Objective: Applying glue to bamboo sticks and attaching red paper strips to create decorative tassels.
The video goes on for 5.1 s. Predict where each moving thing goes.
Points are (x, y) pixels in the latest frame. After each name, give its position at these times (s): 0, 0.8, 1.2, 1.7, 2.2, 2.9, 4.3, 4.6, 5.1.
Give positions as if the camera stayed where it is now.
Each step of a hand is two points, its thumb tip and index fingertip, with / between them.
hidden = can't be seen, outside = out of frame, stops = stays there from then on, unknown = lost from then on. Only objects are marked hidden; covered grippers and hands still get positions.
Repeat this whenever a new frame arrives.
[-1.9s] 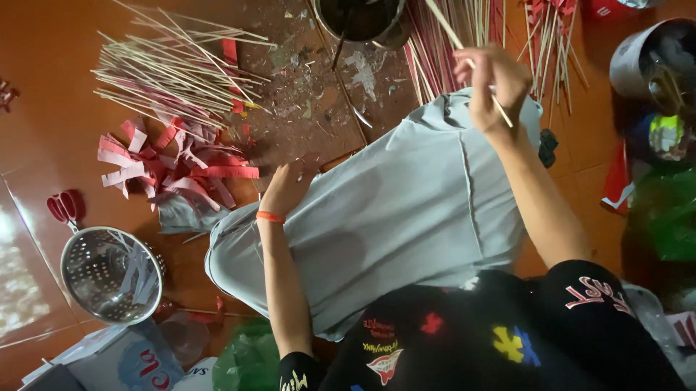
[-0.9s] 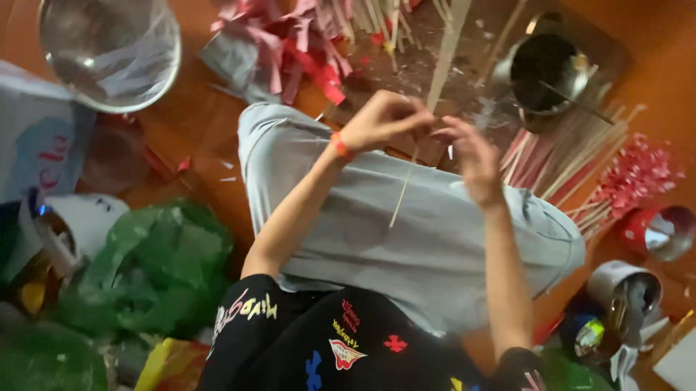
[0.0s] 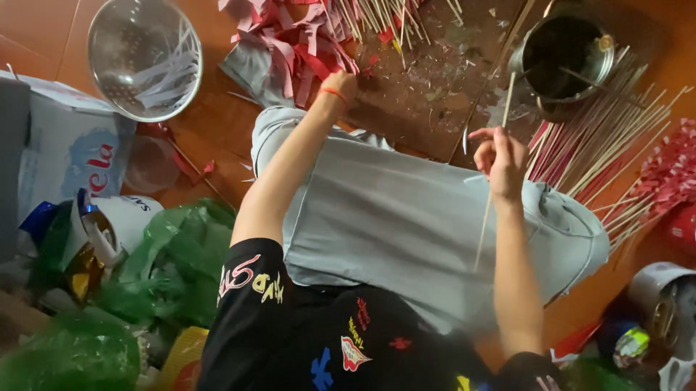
thin bamboo stick: (495, 174) (491, 182) (487, 174) (477, 170) (473, 174) (476, 178) (483, 194) (483, 192) (474, 175)
left hand: (354, 89)/(348, 87) (340, 83)/(340, 81) (342, 91)/(336, 85) (336, 99)/(317, 81) (331, 100)/(311, 96) (342, 104)/(324, 89) (337, 92)/(338, 85) (344, 100)/(337, 88) (346, 107)/(344, 87)
right hand: (501, 129)/(473, 139) (500, 135)/(472, 143) (487, 125)/(464, 134) (485, 117)/(461, 126) (481, 121)/(456, 132) (485, 125)/(457, 133) (489, 141)/(465, 145) (487, 137)/(465, 142) (477, 123)/(456, 131)

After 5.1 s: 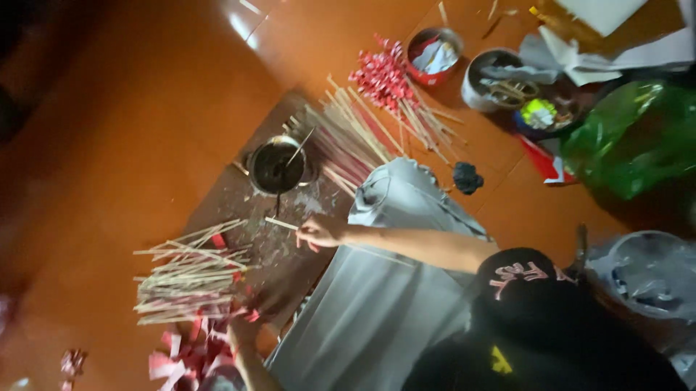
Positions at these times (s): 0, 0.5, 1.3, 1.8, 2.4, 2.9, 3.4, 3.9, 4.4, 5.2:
thin bamboo stick: (339, 241) (341, 247) (301, 275) (319, 254) (331, 268) (284, 319) (261, 293) (288, 283) (268, 272) (261, 286)
fringed red paper strip: hidden hidden (274, 296) (246, 321) outside (174, 390) (236, 335) (265, 320) (262, 318) (253, 325)
right hand: (295, 235)/(300, 248) (298, 242)/(301, 255) (273, 291)/(263, 277) (282, 258)/(274, 244) (294, 281)/(285, 277) (210, 342)/(200, 339) (225, 307)/(218, 300) (242, 289)/(237, 291) (247, 271)/(236, 277) (251, 286)/(243, 293)

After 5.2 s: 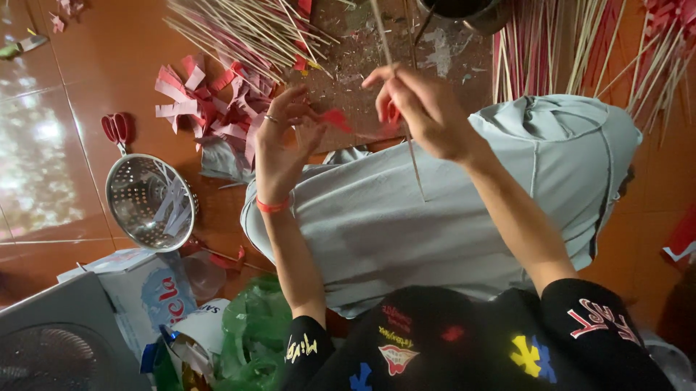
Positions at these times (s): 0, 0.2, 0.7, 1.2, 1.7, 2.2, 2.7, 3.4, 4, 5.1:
thin bamboo stick: (397, 96) (403, 97) (368, 138) (372, 121) (370, 111) (410, 86) (430, 115) (436, 112) (430, 106) (411, 106)
fringed red paper strip: (353, 128) (362, 110) (366, 127) (360, 117) (332, 109) (343, 107) (347, 109) (331, 111) (332, 124) (343, 106)
left hand: (322, 127)/(306, 88) (325, 129)/(310, 85) (344, 140)/(329, 93) (344, 123)/(324, 83) (339, 113)/(335, 99) (290, 117)/(287, 110) (314, 120)/(310, 103) (314, 119)/(317, 103) (321, 115)/(324, 115) (325, 105)/(329, 99)
right hand: (390, 86)/(370, 87) (394, 77)/(381, 78) (361, 140)/(356, 143) (366, 121)/(349, 120) (368, 111)/(342, 106) (411, 93)/(379, 89) (389, 121)/(373, 108) (393, 115)/(376, 103) (400, 110)/(378, 95) (387, 114)/(380, 101)

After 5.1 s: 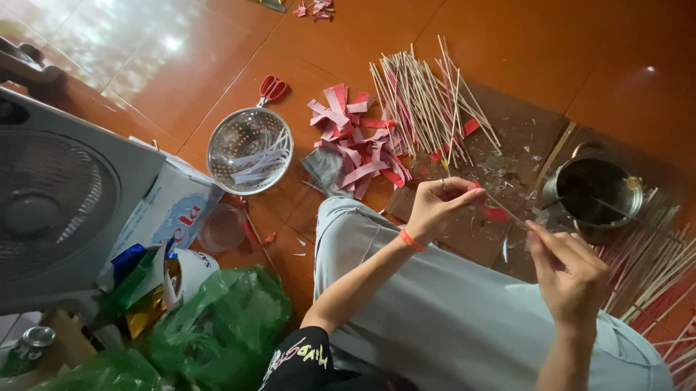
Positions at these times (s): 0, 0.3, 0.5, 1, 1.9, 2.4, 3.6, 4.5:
thin bamboo stick: (549, 241) (550, 240) (546, 240) (545, 240) (526, 252) (523, 248) (522, 241) (524, 237)
fringed red paper strip: (488, 204) (476, 189) (475, 192) (484, 191) (477, 185) (466, 173) (471, 175) (477, 175)
left hand: (477, 194)/(480, 192) (474, 190)/(479, 187) (473, 187)/(479, 186) (473, 184)/(479, 184) (467, 180)/(473, 178) (464, 182)/(468, 181) (473, 186)/(476, 189) (480, 190)/(482, 189)
right hand: (531, 233)/(531, 222) (530, 230)/(533, 222) (529, 233)/(529, 220) (527, 229)/(529, 222) (519, 238)/(515, 228) (514, 233)/(506, 230) (514, 234)/(511, 224) (510, 228)/(513, 223)

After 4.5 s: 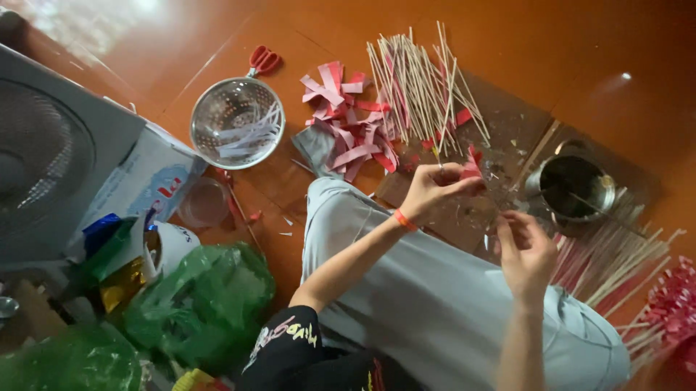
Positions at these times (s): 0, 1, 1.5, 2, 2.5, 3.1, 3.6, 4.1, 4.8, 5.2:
thin bamboo stick: (511, 230) (496, 225) (502, 230) (502, 221) (506, 220) (500, 220) (490, 225) (491, 220) stops
fringed red paper strip: (472, 168) (471, 169) (479, 172) (468, 164) (471, 168) (471, 166) (466, 164) (462, 157) (468, 161) (469, 160)
left hand: (474, 182)/(476, 182) (470, 180)/(475, 179) (471, 182)/(477, 180) (472, 184)/(471, 184) (472, 184)/(475, 180) (475, 187)/(477, 184) (469, 182)/(473, 183) (468, 184)/(471, 183) (476, 194)/(478, 194) (475, 198)/(473, 199)
right hand: (499, 221)/(501, 217) (495, 225)/(489, 226) (496, 221)/(496, 215) (499, 223)/(502, 217) (502, 219)/(502, 222) (498, 221)/(499, 217) (494, 228)/(483, 240) (496, 225)/(483, 229) (495, 227)/(481, 229) (498, 225)/(488, 231)

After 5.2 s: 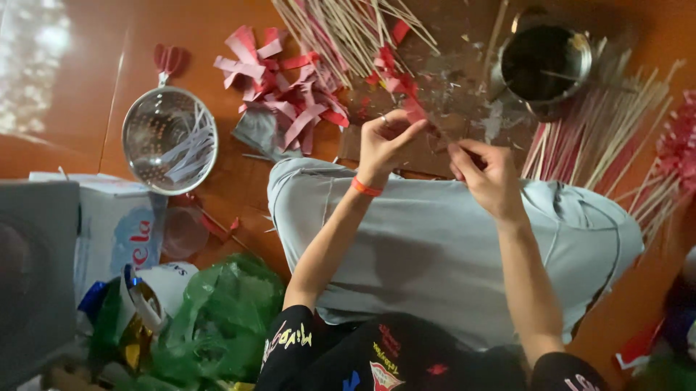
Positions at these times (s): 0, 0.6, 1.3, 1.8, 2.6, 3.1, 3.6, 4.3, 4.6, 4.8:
thin bamboo stick: (446, 139) (442, 142) (439, 143) (434, 145) (426, 132) (421, 134) (418, 131) (413, 139) (407, 142) (407, 144)
fringed red paper strip: (400, 85) (395, 92) (394, 92) (385, 94) (380, 92) (374, 100) (372, 102) (369, 103) (362, 111) (363, 113)
left hand: (421, 125)/(421, 126) (417, 126)/(419, 121) (411, 126)/(413, 122) (413, 133)/(414, 129) (411, 134)/(412, 134) (409, 136)/(411, 134) (409, 136)/(411, 131) (401, 142)/(404, 136) (399, 146)/(400, 140) (401, 148)/(402, 145)
right hand: (452, 148)/(445, 157) (443, 152)/(439, 147) (447, 153)/(450, 176) (443, 156)/(437, 157) (443, 146)/(442, 145) (442, 144)/(442, 143) (439, 145)/(441, 143) (439, 153)/(432, 159) (438, 158)/(429, 167) (438, 159)/(429, 169)

